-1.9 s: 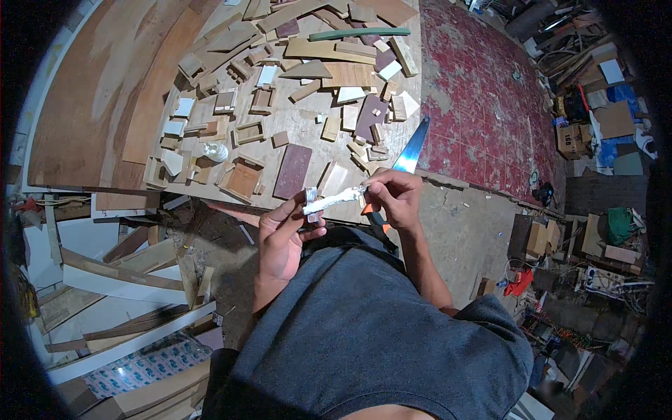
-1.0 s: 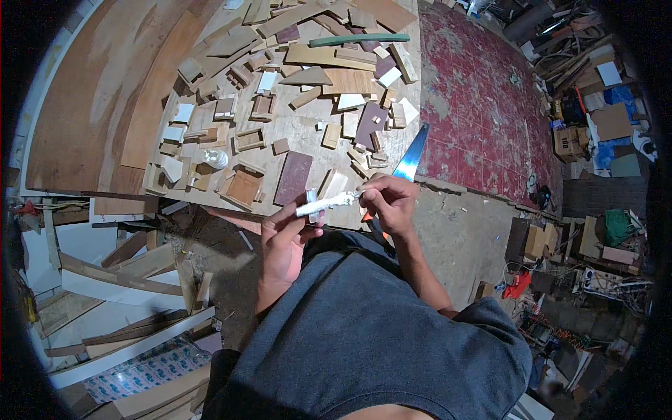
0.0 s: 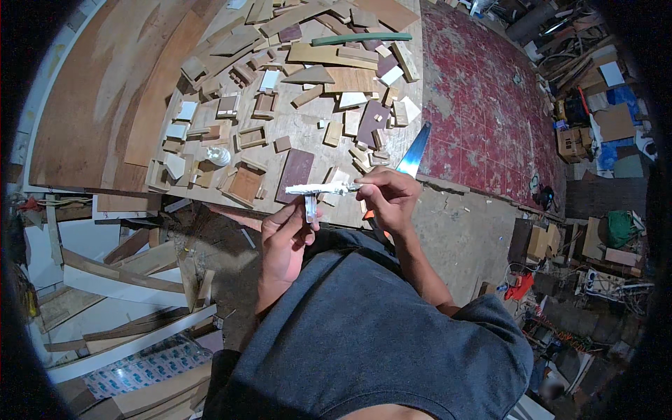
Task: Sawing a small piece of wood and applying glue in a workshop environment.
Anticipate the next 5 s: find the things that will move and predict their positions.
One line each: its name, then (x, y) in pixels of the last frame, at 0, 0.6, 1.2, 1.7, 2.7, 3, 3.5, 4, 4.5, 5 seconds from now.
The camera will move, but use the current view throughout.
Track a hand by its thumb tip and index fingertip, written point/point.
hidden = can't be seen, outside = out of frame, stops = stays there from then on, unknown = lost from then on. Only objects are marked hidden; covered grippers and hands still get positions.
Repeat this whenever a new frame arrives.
glue-coated applicator stick: (319, 189) (323, 202) (326, 206) (313, 214) (351, 183) (356, 181) (350, 159) (351, 184) (345, 207) (343, 203)
small wooden block: (310, 207) (311, 211) (307, 217) (292, 222) (329, 210) (336, 200) (336, 196) (332, 204) (331, 210) (330, 213)
left hand: (301, 209)/(313, 206) (301, 217)/(310, 202) (297, 222)/(306, 216) (278, 227)/(288, 220) (316, 214)/(324, 207) (324, 208)/(328, 193) (325, 203)/(328, 189) (319, 212)/(325, 200) (318, 219)/(323, 203) (318, 221)/(323, 207)
right hand: (361, 185)/(358, 183) (363, 195)/(358, 194) (362, 198)/(359, 193) (350, 206)/(348, 198) (384, 177)/(383, 168) (384, 171)/(383, 165) (382, 156)/(381, 148) (381, 167)/(380, 158) (382, 184)/(380, 176) (383, 194)/(378, 185)

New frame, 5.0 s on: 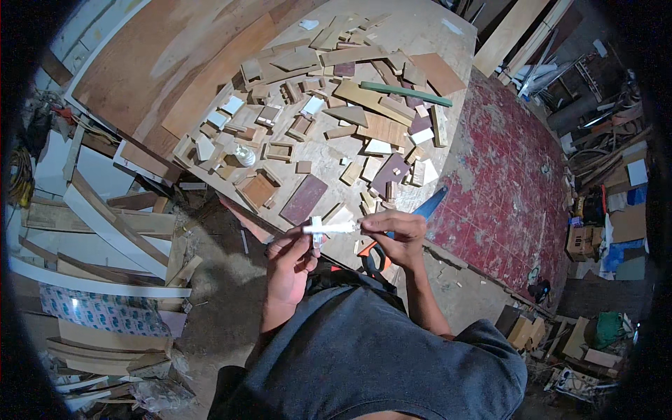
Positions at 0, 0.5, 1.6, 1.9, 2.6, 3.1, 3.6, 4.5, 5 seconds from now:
small wooden block: (316, 232) (317, 237) (310, 227) (314, 229) (310, 224) stops
left hand: (303, 235)/(312, 225) (303, 240)/(313, 229) (297, 234)/(304, 223) (300, 231)/(307, 222) (299, 227)/(307, 216) stops
right hand: (368, 231)/(365, 221) (368, 229)/(367, 222) (356, 234)/(353, 227) (360, 228)/(359, 221) (364, 228)/(360, 221) (364, 224)/(357, 220) (363, 216)/(356, 213) (359, 219)/(353, 216) (360, 222)/(354, 220)

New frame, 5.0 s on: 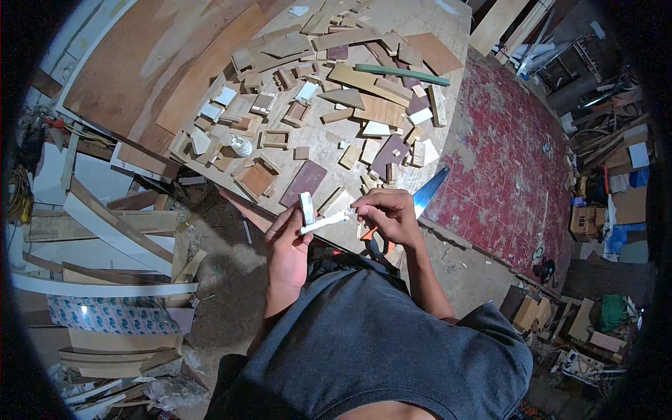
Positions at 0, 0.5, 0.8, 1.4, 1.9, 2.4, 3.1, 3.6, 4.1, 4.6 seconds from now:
glue-coated applicator stick: (328, 220) (327, 221) (327, 219) (333, 196) (328, 217) (331, 179) (273, 160) (244, 139) (237, 141) (237, 141)
small wooden block: (307, 208) (307, 209) (306, 209) (311, 216) (311, 213) (305, 218) (253, 248) (234, 249) (287, 225) (331, 227)
left hand: (296, 212)/(302, 201) (296, 216)/(300, 203) (297, 221)/(299, 207) (301, 219)/(307, 209) (302, 224)/(305, 209) (295, 222)/(302, 213) (247, 250)/(243, 246) (228, 251)/(225, 246) (281, 226)/(275, 223) (329, 221)/(312, 216)
right hand: (360, 206)/(354, 205) (358, 207)/(352, 207) (360, 205)/(353, 204) (370, 190)/(365, 185) (364, 203)/(360, 200) (364, 180)/(359, 176) (287, 159)/(288, 158) (250, 140)/(252, 137) (301, 196)/(307, 191) (333, 232)/(341, 222)

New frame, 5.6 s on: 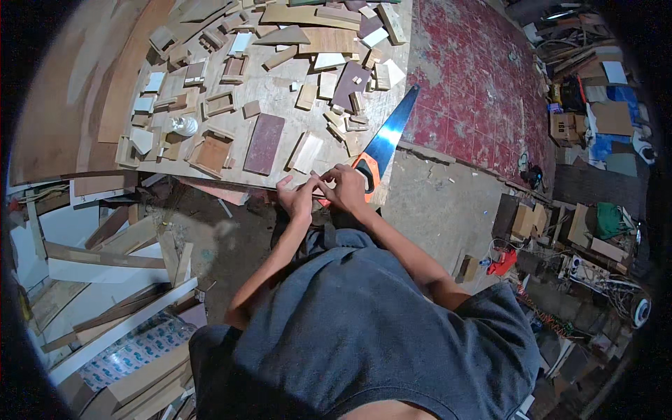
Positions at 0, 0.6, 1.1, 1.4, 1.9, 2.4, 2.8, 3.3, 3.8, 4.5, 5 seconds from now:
small wooden block: (316, 181) (305, 167) stops
left hand: (312, 177)/(292, 175) (272, 204)/(272, 210) (261, 210)/(263, 217) (259, 212)/(261, 218) (259, 213)/(261, 219) (260, 212)/(261, 219) (259, 213)/(259, 219) (259, 212)/(259, 218) (262, 210)/(261, 216) (260, 209)/(260, 215) (262, 205)/(265, 209)
right hand: (319, 184)/(326, 179) (308, 172)/(313, 167) (305, 172)/(309, 168) (305, 173)/(308, 168) (305, 173)/(308, 169) (304, 173)/(308, 169) (304, 173)/(308, 169) (308, 174)/(309, 166) (307, 170)/(307, 165) (305, 168)/(309, 165) (311, 167)/(314, 165)

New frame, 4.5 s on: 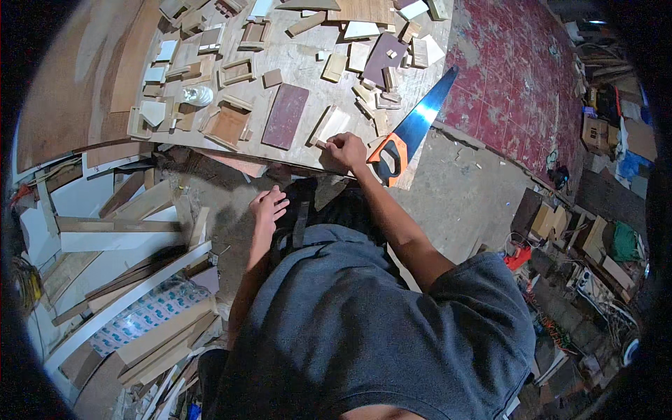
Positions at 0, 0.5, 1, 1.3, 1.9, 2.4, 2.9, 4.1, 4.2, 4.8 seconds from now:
short thin wooden strip: (364, 108) (364, 108) (370, 111) (370, 111) (347, 125) (341, 114) stops
left hand: (277, 186)/(277, 191) (280, 182)/(283, 186) (310, 180)/(307, 180) (318, 174)/(317, 176) (317, 173)/(318, 176) (313, 182)/(315, 186) stops
right hand: (328, 144)/(332, 141) (335, 144)/(338, 141) (367, 117)/(374, 110) (375, 116)/(378, 117) (357, 127)/(357, 125) (350, 118)/(352, 114) (350, 118)/(352, 116) (360, 117)/(360, 111) (358, 119)/(358, 113) (348, 123)/(344, 114)

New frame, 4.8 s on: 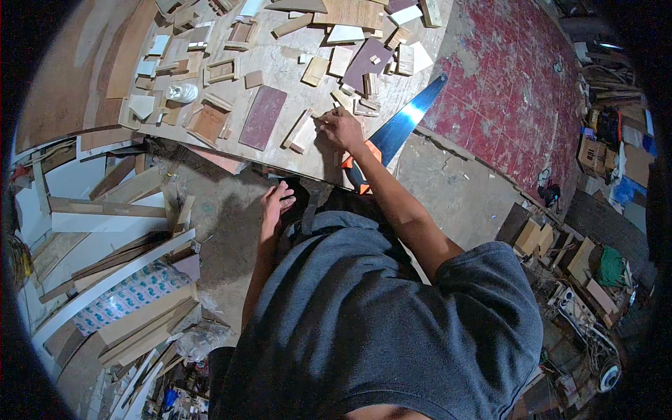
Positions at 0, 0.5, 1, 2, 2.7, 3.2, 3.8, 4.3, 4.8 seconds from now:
short thin wooden strip: (319, 118) (320, 118) (320, 119) (320, 118) (319, 118) (321, 115) (320, 118) (308, 142) (302, 143)
left hand: (283, 181)/(286, 186) (282, 181)/(286, 185) (284, 180)/(287, 185) (288, 184)/(289, 184) (291, 188)/(291, 187) (293, 192)/(293, 190) (291, 187)/(291, 189) (290, 175)/(289, 176) (292, 175)/(291, 175)
right hand: (325, 128)/(322, 118) (329, 127)/(320, 118) (329, 126)/(320, 118) (326, 124)/(322, 118) (334, 127)/(322, 118) (334, 116)/(322, 113) (327, 125)/(323, 118) (321, 150)/(318, 145) (315, 150)/(310, 143)

